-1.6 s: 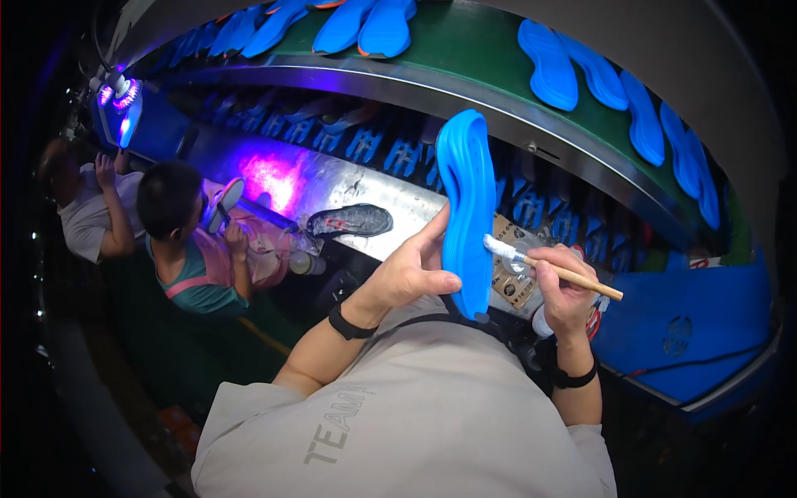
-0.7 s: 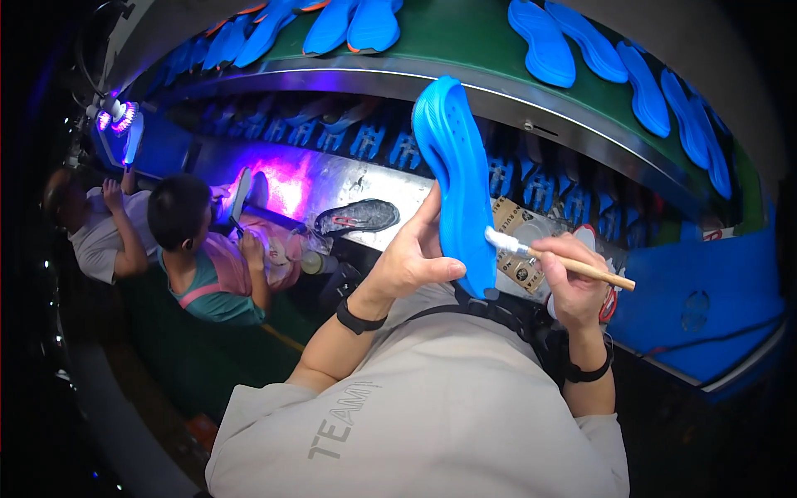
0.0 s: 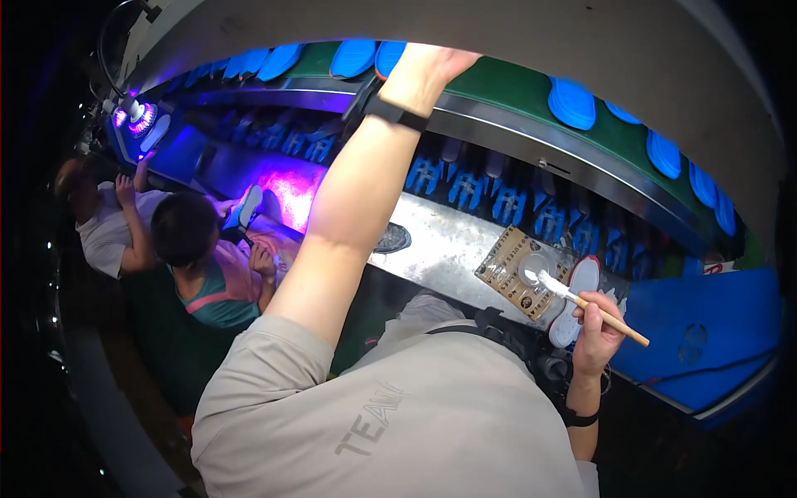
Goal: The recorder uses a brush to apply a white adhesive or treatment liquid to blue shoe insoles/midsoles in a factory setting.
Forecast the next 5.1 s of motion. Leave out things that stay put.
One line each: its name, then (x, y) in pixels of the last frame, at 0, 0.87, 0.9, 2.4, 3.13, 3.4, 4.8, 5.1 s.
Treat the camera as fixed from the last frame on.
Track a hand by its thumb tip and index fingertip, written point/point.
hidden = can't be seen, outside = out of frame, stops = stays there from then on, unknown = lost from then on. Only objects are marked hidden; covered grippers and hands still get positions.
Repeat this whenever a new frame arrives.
wooden-handled brush: (592, 309) (557, 270) (558, 271) (574, 263) (565, 279) (562, 296) (616, 339) (603, 315)
blue shoe sole: (391, 55) (415, 135) (418, 152) (487, 260) (477, 257) (469, 253) hidden hidden
left hand: (460, 10)/(486, 13) (318, 125)/(322, 113) (324, 132)/(333, 122) (469, 284)/(492, 244) (458, 283)/(482, 239) (452, 274)/(474, 235) (423, 36)/(449, 46) (455, 44)/(456, 47)
right hand: (591, 305)/(585, 295) (549, 268)/(550, 268) (548, 268)/(550, 268) (561, 256)/(558, 246) (551, 275)/(546, 268) (546, 293)/(540, 286) (618, 339)/(609, 327) (603, 314)/(601, 302)

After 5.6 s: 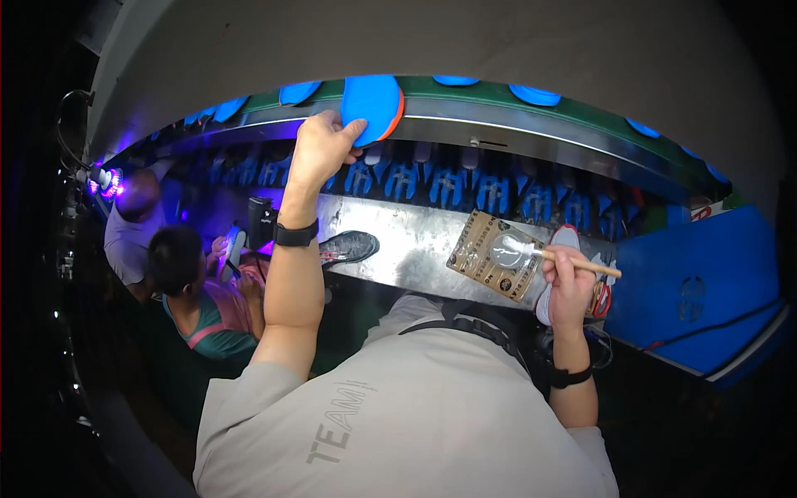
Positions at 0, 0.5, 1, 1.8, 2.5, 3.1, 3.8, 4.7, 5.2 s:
wooden-handled brush: (567, 259) (529, 245) (545, 250) (520, 241) (535, 285) (548, 272) (562, 286) (537, 249) (554, 247)
blue shoe sole: (371, 102) (368, 123) (390, 193) (433, 233) (422, 214) (415, 206) hidden hidden hidden
blue shoe sole: (299, 91) (299, 91) (299, 91) (299, 91) (299, 91) (299, 91) (318, 80) (391, 272) (418, 253)
left hand: (361, 126)/(346, 132) (328, 138)/(386, 126) (387, 243)/(397, 183) (427, 292)/(430, 220) (425, 289)/(427, 205) (409, 268)/(423, 202) (310, 64)/(293, 76) (348, 205)/(370, 198) (400, 264)/(425, 235)
right hand: (559, 255)/(549, 251) (520, 245)/(520, 249) (532, 248)/(529, 250) (506, 238)/(502, 228) (518, 282)/(510, 277) (539, 272)/(528, 265) (559, 283)/(553, 275) (526, 245)/(524, 248) (545, 240)/(540, 245)

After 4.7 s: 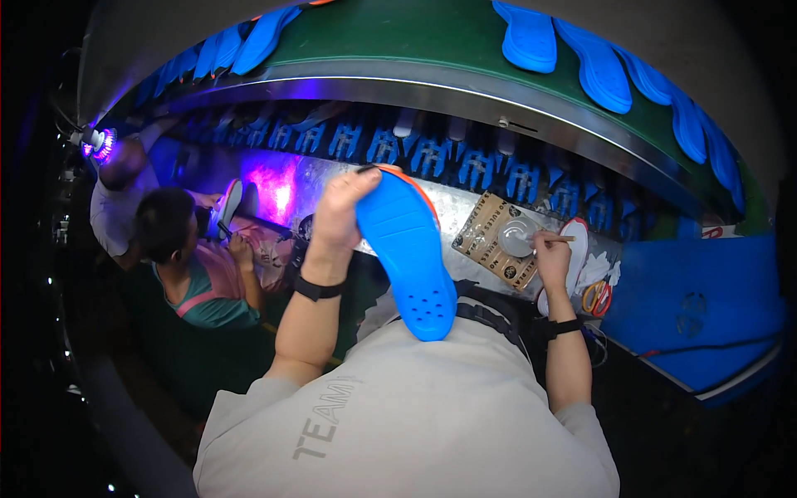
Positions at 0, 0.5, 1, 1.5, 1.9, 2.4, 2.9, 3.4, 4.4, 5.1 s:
wooden-handled brush: (548, 240) (566, 240) (563, 236) (553, 243) (567, 233) (553, 276) (553, 281) (487, 297) (562, 242) (587, 285)
blue shoe sole: (406, 251) (436, 233) (449, 231) (459, 244) (464, 249) (452, 236) (446, 226) (447, 231) (428, 223) hidden
left hand: (369, 175)/(392, 170) (419, 244)/(444, 215) (436, 246)/(456, 211) (443, 260)/(469, 220) (447, 267)/(474, 223) (435, 253)/(460, 210) (425, 236)/(452, 200) (428, 241)/(457, 209) (404, 221)/(439, 197) outside
right hand: (538, 234)/(535, 237) (558, 232)/(552, 237) (556, 230)/(549, 222) (542, 238)/(533, 226) (552, 228)/(546, 215) (538, 275)/(531, 266) (541, 278)/(539, 260) (483, 284)/(476, 264) (577, 239)/(554, 228) (595, 285)/(584, 264)

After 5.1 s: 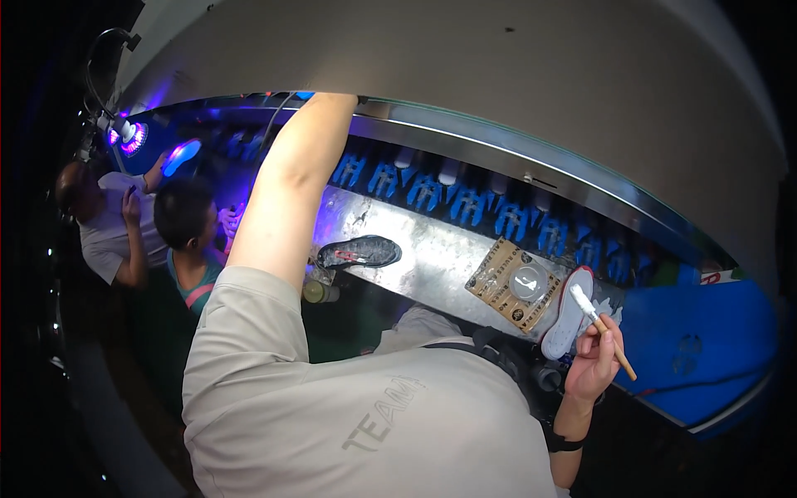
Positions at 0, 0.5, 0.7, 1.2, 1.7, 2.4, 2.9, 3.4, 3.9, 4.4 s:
wooden-handled brush: (604, 331) (577, 293) (570, 284) (552, 286) (571, 289) (556, 270) (559, 312) (564, 334) (583, 307) (581, 269)
blue shoe sole: hidden (407, 97) (411, 103) (412, 144) (435, 211) (477, 243) (477, 236) (474, 232) (480, 244) (491, 256)
left hand: (422, 40)/(432, 42) (390, 107)/(372, 103) (377, 130)/(382, 129) (367, 164)/(430, 154) (430, 287)/(436, 208) (466, 331)/(466, 233) (468, 330)/(469, 227) (465, 334)/(464, 226) (471, 336)/(467, 234) (475, 351)/(473, 246)
right hand: (611, 331)/(603, 313) (573, 288)/(567, 284) (557, 277)/(553, 277) (543, 282)/(544, 281) (553, 282)/(551, 275) (545, 263)/(545, 248) (545, 309)/(542, 298) (547, 332)/(542, 322) (570, 307)/(564, 291) (567, 264)/(564, 248)

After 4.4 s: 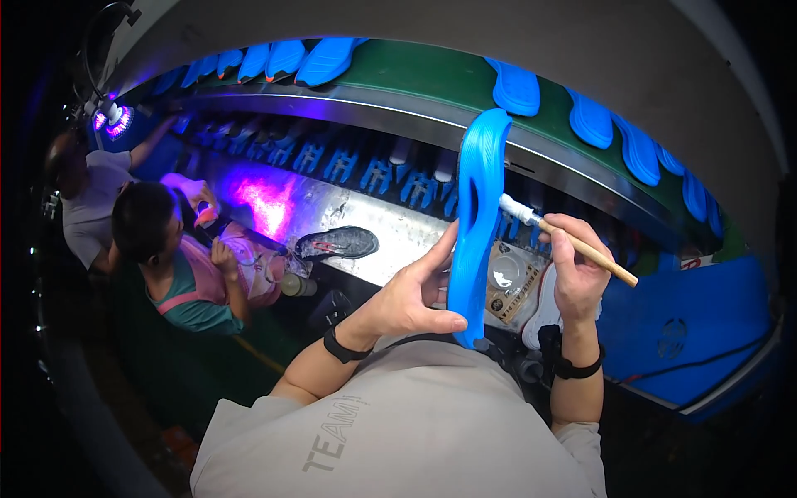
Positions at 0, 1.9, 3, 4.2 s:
wooden-handled brush: (568, 239) (524, 273) (538, 255) (530, 274)
blue shoe sole: (329, 60) (379, 242) (436, 271) (438, 260)
left hand: (466, 324)/(459, 222) (297, 156)/(315, 148) (421, 292)/(447, 249) (417, 290)/(445, 242)
right hand: (554, 235)/(550, 220) (516, 271)/(517, 272) (527, 252)/(522, 238) (514, 272)/(510, 262)

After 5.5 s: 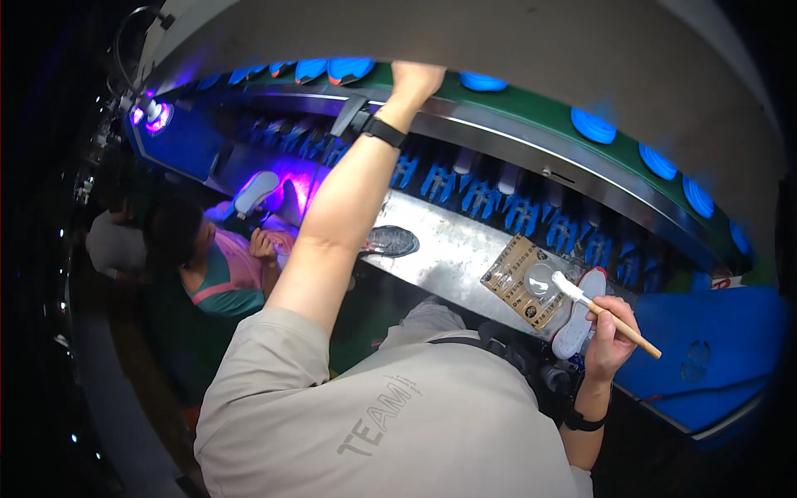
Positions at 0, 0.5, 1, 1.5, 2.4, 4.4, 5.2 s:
wooden-handled brush: (606, 316) (602, 318) (559, 283) (578, 290) (580, 248) (600, 294) (561, 291)
blue shoe sole: hidden hidden hidden (430, 103) (473, 207) (475, 191) (365, 61)
left hand: (446, 48)/(433, 39) (355, 81)/(353, 71) (423, 116)/(422, 109) (402, 125)/(418, 125) (471, 283)/(470, 203) (437, 216)/(490, 201) (357, 71)/(377, 83)
right hand: (602, 316)/(597, 302) (590, 308)/(590, 300) (556, 278)/(559, 277) (567, 283)/(566, 280) (572, 245)/(566, 231) (598, 294)/(591, 282) (555, 289)/(548, 283)

